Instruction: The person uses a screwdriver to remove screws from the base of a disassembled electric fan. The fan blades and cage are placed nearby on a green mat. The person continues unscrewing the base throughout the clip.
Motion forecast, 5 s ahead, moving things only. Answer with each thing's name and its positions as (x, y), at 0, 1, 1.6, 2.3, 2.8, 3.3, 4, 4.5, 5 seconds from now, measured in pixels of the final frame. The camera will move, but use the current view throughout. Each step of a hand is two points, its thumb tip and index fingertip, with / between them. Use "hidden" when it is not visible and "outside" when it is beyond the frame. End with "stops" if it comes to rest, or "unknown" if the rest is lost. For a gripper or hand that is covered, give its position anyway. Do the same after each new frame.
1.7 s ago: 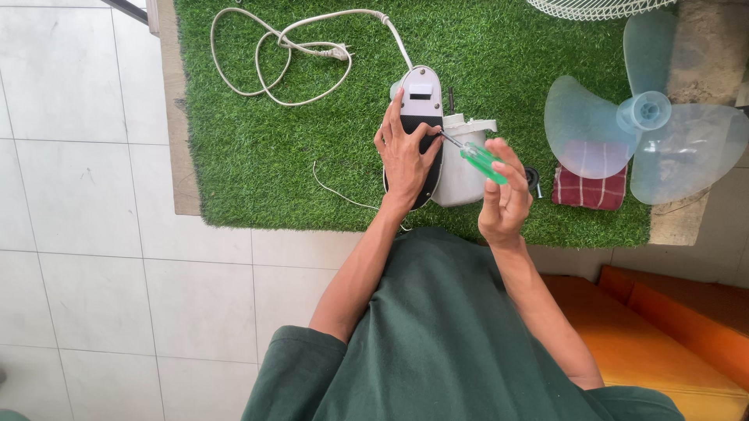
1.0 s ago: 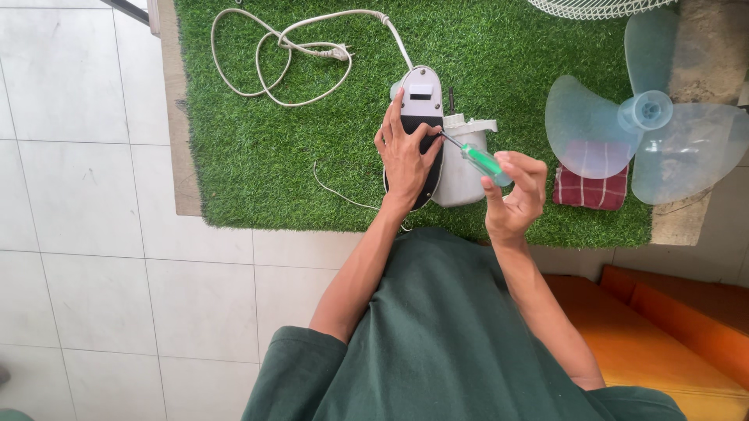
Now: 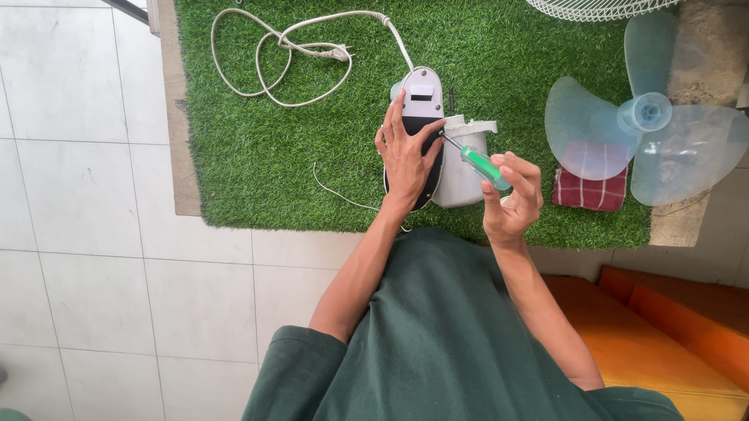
green-handled screwdriver: (476, 161) (478, 161) (477, 165) (479, 164) (480, 161) (488, 161) (498, 188) (491, 184) (485, 180)
left hand: (443, 142)/(443, 124) (444, 142)/(441, 135) (444, 142)/(440, 135) (445, 142)/(440, 136) (445, 141)/(441, 135) (445, 139)/(439, 136) (449, 138)/(438, 139) (445, 148)/(445, 135) (443, 144)/(437, 142)
right hand: (480, 183)/(502, 169) (487, 185)/(514, 176) (475, 183)/(495, 179) (486, 186)/(499, 179) (488, 185)/(508, 177) (502, 186)/(517, 181) (508, 172)/(497, 161) (461, 173)/(449, 160) (489, 161)/(497, 137)

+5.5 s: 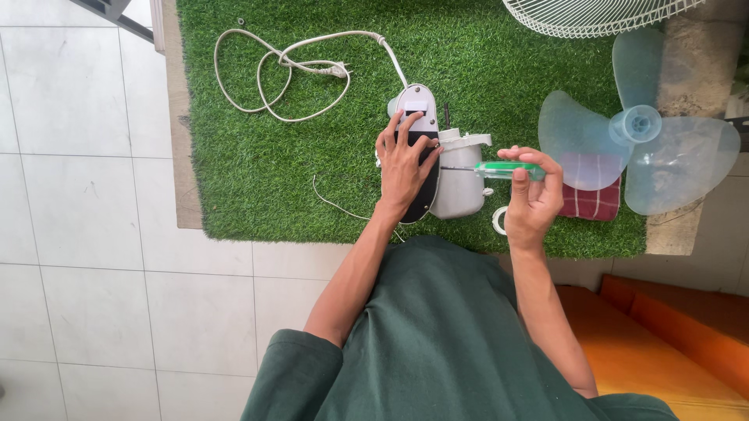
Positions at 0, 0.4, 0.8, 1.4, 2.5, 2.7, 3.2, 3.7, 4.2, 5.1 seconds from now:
green-handled screwdriver: (491, 170) (489, 160) (487, 160) (487, 160) (478, 173) (477, 175) (478, 177) (469, 180) stops
right hand: (515, 171)/(523, 158) (513, 170)/(523, 159) (511, 170)/(521, 162) (509, 169)/(518, 161) (476, 190)/(495, 180) (476, 191)/(489, 179) (475, 203)/(492, 186) (470, 198)/(484, 188) (467, 202)/(486, 189) (466, 199)/(486, 194)

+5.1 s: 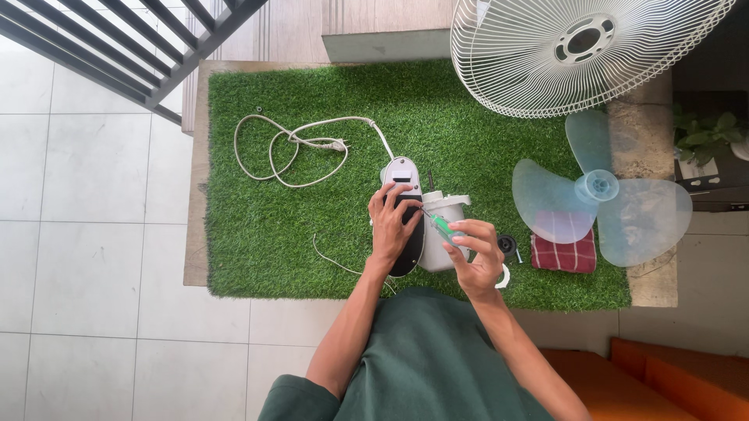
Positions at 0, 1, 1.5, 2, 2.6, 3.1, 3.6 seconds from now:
green-handled screwdriver: (441, 226) (451, 224) (437, 220) (426, 222) (383, 220) (364, 210) (391, 200)
small metal screw: (421, 208) (420, 212) (406, 209) (397, 211) (370, 217) (357, 221) hidden
left hand: (420, 214)/(418, 207) (417, 214)/(416, 206) (408, 214)/(404, 206) (399, 217)/(393, 209) (372, 222)/(365, 214) (358, 225)/(353, 221) (365, 219)/(364, 214)
right hand: (442, 244)/(458, 237) (457, 237)/(475, 233) (448, 235)/(467, 230) (438, 236)/(457, 231) (392, 228)/(404, 217) (374, 215)/(381, 202) (404, 203)/(411, 192)

